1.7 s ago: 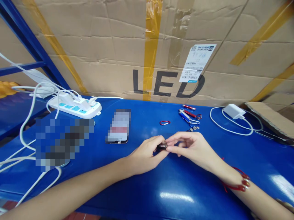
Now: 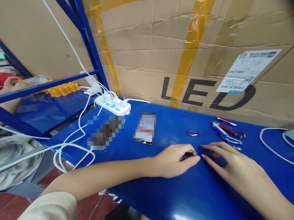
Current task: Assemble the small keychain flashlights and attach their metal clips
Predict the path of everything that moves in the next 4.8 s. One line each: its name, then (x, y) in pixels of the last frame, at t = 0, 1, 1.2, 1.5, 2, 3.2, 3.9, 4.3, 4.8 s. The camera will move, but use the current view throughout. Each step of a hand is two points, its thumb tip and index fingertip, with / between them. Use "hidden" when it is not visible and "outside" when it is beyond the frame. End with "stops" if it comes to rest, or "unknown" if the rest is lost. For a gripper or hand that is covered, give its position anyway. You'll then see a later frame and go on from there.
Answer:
black mini flashlight body: (189, 154) (186, 150) (187, 151) (187, 151) (186, 147) (188, 148) (194, 160) (192, 157) (192, 151)
small silver flashlight end cap: hidden (200, 154) (202, 155) (200, 155) (196, 156) (200, 150) (201, 163) (199, 160) (199, 153)
left hand: (199, 157)/(196, 162) (195, 153)/(193, 158) (196, 154)/(193, 158) (195, 153)/(192, 158) (196, 149)/(194, 152) (193, 150)/(195, 150) (197, 163)/(200, 166) (195, 159)/(203, 161) (194, 153)/(201, 156)
right hand: (206, 153)/(202, 149) (205, 156)/(201, 157) (205, 158)/(204, 159) (203, 157)/(198, 155) (196, 159)/(196, 160) (204, 149)/(200, 149) (200, 163)/(202, 165) (196, 159)/(204, 165) (212, 158)/(198, 155)

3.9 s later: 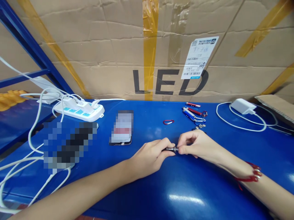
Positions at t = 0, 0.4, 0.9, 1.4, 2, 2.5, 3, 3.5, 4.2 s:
black mini flashlight body: (169, 149) (167, 146) (166, 141) (168, 147) (167, 144) (170, 144) (169, 151) (169, 149) (167, 145)
small silver flashlight end cap: (175, 149) (174, 147) (172, 141) (174, 148) (173, 145) (175, 145) (176, 153) (175, 149) (172, 145)
left hand: (172, 151)/(175, 153) (169, 147)/(176, 148) (168, 142)/(175, 143) (170, 149)/(170, 152) (169, 146)/(178, 143) (169, 146)/(178, 145) (172, 153)/(177, 157) (171, 151)/(171, 154) (170, 146)/(176, 143)
right hand: (175, 150)/(177, 151) (171, 147)/(178, 151) (182, 142)/(172, 142) (173, 148)/(176, 152) (170, 147)/(181, 151) (180, 144)/(177, 149) (180, 152)/(178, 158) (177, 150)/(181, 156) (172, 146)/(179, 151)

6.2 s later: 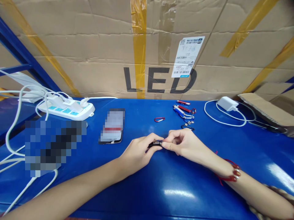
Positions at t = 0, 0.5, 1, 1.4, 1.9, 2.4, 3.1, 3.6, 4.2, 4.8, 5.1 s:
black mini flashlight body: (156, 144) (156, 142) (156, 137) (158, 143) (159, 144) (158, 145) (156, 138) (158, 144) (158, 146) (158, 142) (159, 141)
small silver flashlight end cap: (161, 143) (161, 141) (161, 136) (162, 143) (164, 145) (162, 145) (160, 138) (162, 144) (162, 146) (163, 142) (163, 140)
left hand: (160, 146)/(164, 142) (160, 144)/(165, 139) (157, 139)/(162, 139) (158, 143)/(164, 146) (157, 148)/(163, 147) (157, 148)/(159, 150) (154, 141)/(162, 139) (156, 146)/(162, 147) (157, 148)/(157, 150) (158, 144)/(162, 142) (157, 142)/(165, 138)
right hand: (160, 143)/(167, 149) (161, 141)/(164, 145) (167, 139)/(163, 134) (167, 143)/(163, 144) (164, 148)/(167, 150) (160, 148)/(168, 151) (162, 141)/(162, 134) (161, 146)/(167, 150) (162, 147)/(170, 151) (161, 142)/(172, 147) (160, 143)/(168, 146)

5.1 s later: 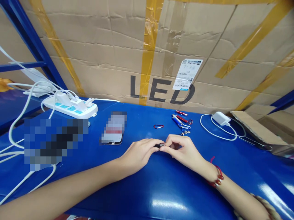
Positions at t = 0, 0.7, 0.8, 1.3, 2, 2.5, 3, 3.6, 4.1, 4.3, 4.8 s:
black mini flashlight body: (158, 145) (157, 143) (156, 144) (157, 149) (157, 148) (157, 142) (158, 149) (155, 149) (158, 141) (165, 141) (182, 143)
small silver flashlight end cap: (162, 145) (161, 143) (161, 144) (161, 149) (161, 148) (160, 141) (162, 150) (160, 149) (164, 142) (172, 142) (189, 143)
left hand: (157, 147)/(164, 144) (156, 144)/(163, 143) (156, 145)/(162, 145) (156, 151)/(156, 154) (157, 150)/(165, 147) (154, 144)/(161, 143) (156, 150)/(162, 153) (155, 149)/(159, 151) (160, 143)/(163, 145) (169, 143)/(168, 149) (183, 144)/(187, 149)
right hand: (159, 148)/(166, 152) (168, 144)/(162, 144) (168, 145)/(162, 147) (167, 148)/(163, 154) (159, 148)/(168, 155) (163, 148)/(160, 140) (162, 152)/(163, 155) (158, 149)/(168, 154) (167, 145)/(164, 139) (175, 145)/(172, 144) (189, 146)/(195, 146)

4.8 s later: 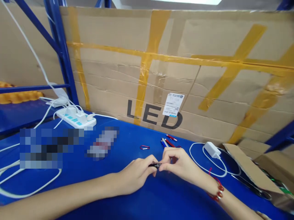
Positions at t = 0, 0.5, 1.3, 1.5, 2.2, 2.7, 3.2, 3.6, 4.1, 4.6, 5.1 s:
black mini flashlight body: (154, 165) (152, 167) (153, 174) (152, 177) (151, 179) (150, 175) (151, 176) (152, 178) (151, 180) (151, 179) (150, 178)
small silver flashlight end cap: (158, 166) (156, 166) (156, 173) (156, 176) (155, 177) (154, 174) (155, 176) (157, 178) (155, 180) (155, 179) (155, 178)
left hand: (154, 167)/(157, 173) (152, 167)/(158, 168) (153, 172)/(157, 176) (152, 175)/(156, 179) (150, 181)/(156, 181) (150, 176)/(155, 180) (150, 179)/(158, 178) (151, 180)/(159, 179) (149, 180)/(154, 184) (151, 180)/(154, 182) (152, 180)/(155, 179)
right hand: (157, 168)/(165, 170) (154, 169)/(159, 175) (160, 175)/(156, 171) (160, 177)/(155, 172) (160, 175)/(157, 177) (157, 174)/(154, 176) (159, 175)/(156, 178) (159, 180)/(158, 180) (159, 177)/(156, 185) (156, 178)/(156, 185) (154, 180)/(157, 183)

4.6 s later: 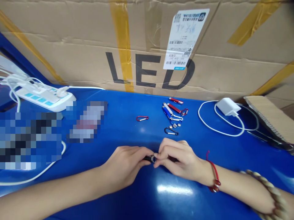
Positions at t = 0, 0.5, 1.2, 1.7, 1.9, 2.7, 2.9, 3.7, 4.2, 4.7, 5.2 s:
black mini flashlight body: (149, 158) (148, 157) (146, 153) (146, 155) (147, 156) (144, 153) (146, 153) (146, 154) (148, 157) (149, 162) (150, 163)
small silver flashlight end cap: (154, 159) (154, 157) (152, 153) (152, 155) (152, 157) (151, 153) (151, 153) (153, 154) (155, 156) (155, 162) (155, 163)
left hand: (149, 160)/(153, 162) (150, 160)/(154, 157) (148, 154)/(153, 153) (146, 155)/(152, 157) (146, 157)/(152, 159) (146, 154)/(151, 152) (145, 154)/(151, 150) (147, 155)/(149, 158) (147, 156)/(149, 158) (149, 163)/(151, 164) (150, 164)/(153, 163)
right hand: (156, 159)/(156, 165) (153, 161)/(158, 162) (155, 159)/(153, 149) (157, 156)/(152, 156) (158, 155)/(154, 162) (149, 155)/(158, 157) (150, 155)/(156, 155) (154, 155)/(155, 152) (154, 157)/(158, 158) (152, 167)/(162, 165) (153, 166)/(163, 164)

